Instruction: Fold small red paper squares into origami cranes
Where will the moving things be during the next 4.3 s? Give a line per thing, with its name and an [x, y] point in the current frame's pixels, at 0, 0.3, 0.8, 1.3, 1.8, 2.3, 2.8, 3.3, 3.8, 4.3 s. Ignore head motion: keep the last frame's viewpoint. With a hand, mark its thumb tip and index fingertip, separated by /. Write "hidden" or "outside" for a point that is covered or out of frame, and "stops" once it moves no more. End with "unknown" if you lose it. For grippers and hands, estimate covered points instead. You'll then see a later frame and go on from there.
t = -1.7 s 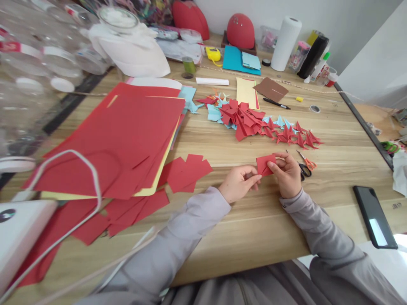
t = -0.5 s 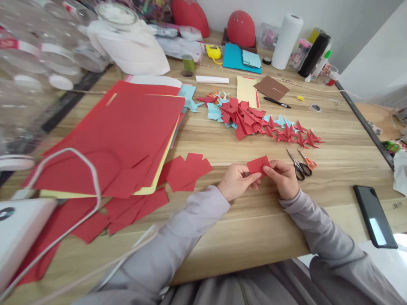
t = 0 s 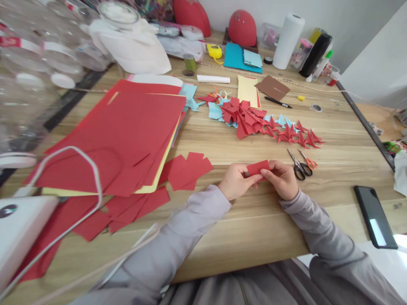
small red origami paper: [258, 169] [258, 170] [262, 164] [264, 160] [258, 162] [259, 163] [254, 167] [255, 163] [254, 167] [254, 167]
left hand: [268, 176]/[261, 180] [268, 178]/[262, 179] [266, 172]/[263, 171] [262, 164]/[256, 169] [253, 155]/[247, 163] [257, 156]/[249, 162] [249, 151]/[243, 170] [257, 158]/[249, 165] [252, 155]/[246, 171] [250, 152]/[247, 171]
right hand: [261, 172]/[264, 175] [262, 170]/[266, 178] [260, 170]/[267, 174] [267, 161]/[266, 169] [252, 169]/[253, 170] [252, 168]/[255, 173] [248, 173]/[250, 176] [254, 167]/[251, 173] [249, 175]/[248, 177] [248, 176]/[247, 176]

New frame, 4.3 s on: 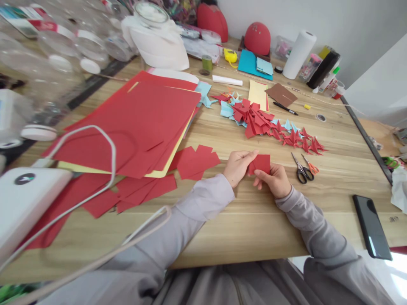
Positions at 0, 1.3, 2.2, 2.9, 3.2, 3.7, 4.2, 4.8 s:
small red origami paper: [260, 164] [262, 162] [261, 158] [261, 163] [266, 161] [269, 159] [263, 164] [259, 164]
left hand: [259, 150]/[253, 168] [260, 152]/[253, 167] [265, 164]/[261, 167] [262, 171]/[259, 173] [261, 168]/[256, 174] [259, 166]/[257, 170] [266, 172]/[259, 175] [261, 169]/[257, 173]
right hand: [254, 172]/[253, 173] [258, 169]/[253, 170] [262, 166]/[263, 169] [262, 169]/[267, 173] [269, 166]/[276, 171] [271, 164]/[278, 169] [261, 173]/[262, 174] [267, 172]/[266, 174]

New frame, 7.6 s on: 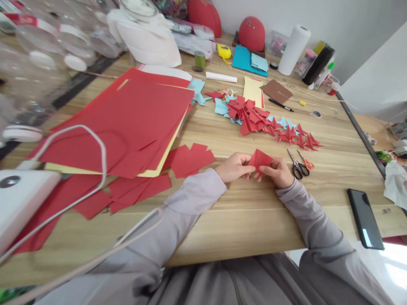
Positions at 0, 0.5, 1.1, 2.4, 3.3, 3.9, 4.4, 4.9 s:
left hand: [259, 171]/[254, 172] [257, 158]/[255, 159] [262, 160]/[258, 160] [257, 152]/[256, 155] [260, 156]/[258, 158] [260, 155]/[258, 161] [259, 155]/[257, 160] [258, 152]/[254, 160]

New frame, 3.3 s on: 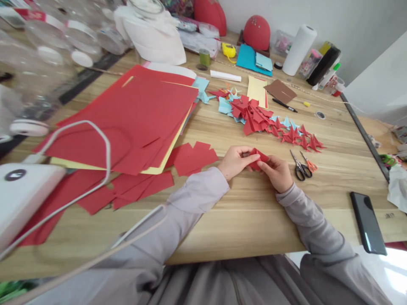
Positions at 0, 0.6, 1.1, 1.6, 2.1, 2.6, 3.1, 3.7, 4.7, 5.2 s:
small red origami paper: [257, 159] [257, 162] [256, 163] [256, 164] [255, 165] [256, 166] [256, 165] [257, 166] [258, 168] [261, 168]
left hand: [263, 157]/[261, 158] [263, 156]/[261, 161] [262, 155]/[260, 160] [261, 152]/[257, 160] [263, 157]/[258, 161] [263, 159]/[257, 163] [263, 159]/[259, 162] [263, 159]/[258, 163] [260, 162]/[258, 163] [260, 165]/[257, 172]
right hand: [257, 163]/[259, 165] [257, 163]/[260, 168] [257, 163]/[259, 170] [257, 163]/[260, 170] [257, 163]/[259, 170] [259, 162]/[260, 171] [259, 161]/[261, 170] [260, 161]/[261, 167] [264, 166]/[263, 165] [261, 163]/[261, 164]

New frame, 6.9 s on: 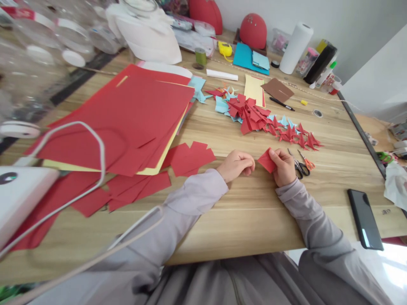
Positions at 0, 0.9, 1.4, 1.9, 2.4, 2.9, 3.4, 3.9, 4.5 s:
small red origami paper: [267, 161] [256, 161] stops
left hand: [252, 165]/[253, 171] [257, 152]/[254, 153] [260, 155]/[259, 156] [254, 152]/[254, 153] stops
right hand: [270, 150]/[274, 160] [258, 161]/[261, 167] [259, 159]/[258, 166] [257, 164]/[258, 155] [255, 167]/[255, 157] [255, 168]/[257, 154] [262, 163]/[255, 155] [258, 165]/[252, 160] [260, 164]/[253, 159]

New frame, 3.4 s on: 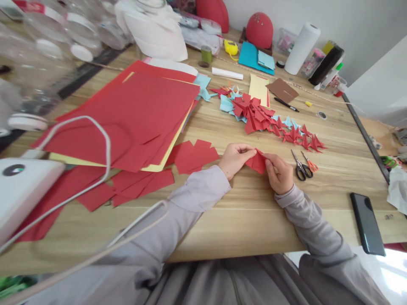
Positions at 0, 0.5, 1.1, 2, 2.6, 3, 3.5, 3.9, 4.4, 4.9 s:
small red origami paper: [256, 162] [255, 163] [257, 162] [258, 162] [260, 162] [258, 164] [258, 163] [260, 163] [263, 166] [268, 161]
left hand: [259, 151]/[257, 153] [260, 153]/[259, 154] [258, 152]/[258, 153] [262, 152]/[261, 151] [261, 151]/[261, 152] [266, 158]/[261, 161] [261, 151]/[260, 159] [264, 156]/[262, 158] [263, 163]/[261, 167] [262, 161]/[261, 163]
right hand: [266, 163]/[259, 155] [261, 166]/[256, 160] [264, 164]/[257, 160] [266, 165]/[256, 160] [263, 160]/[268, 152] [260, 162]/[265, 156] [264, 160]/[261, 153] [262, 161]/[262, 163] [262, 161]/[264, 164] [272, 155]/[272, 158]

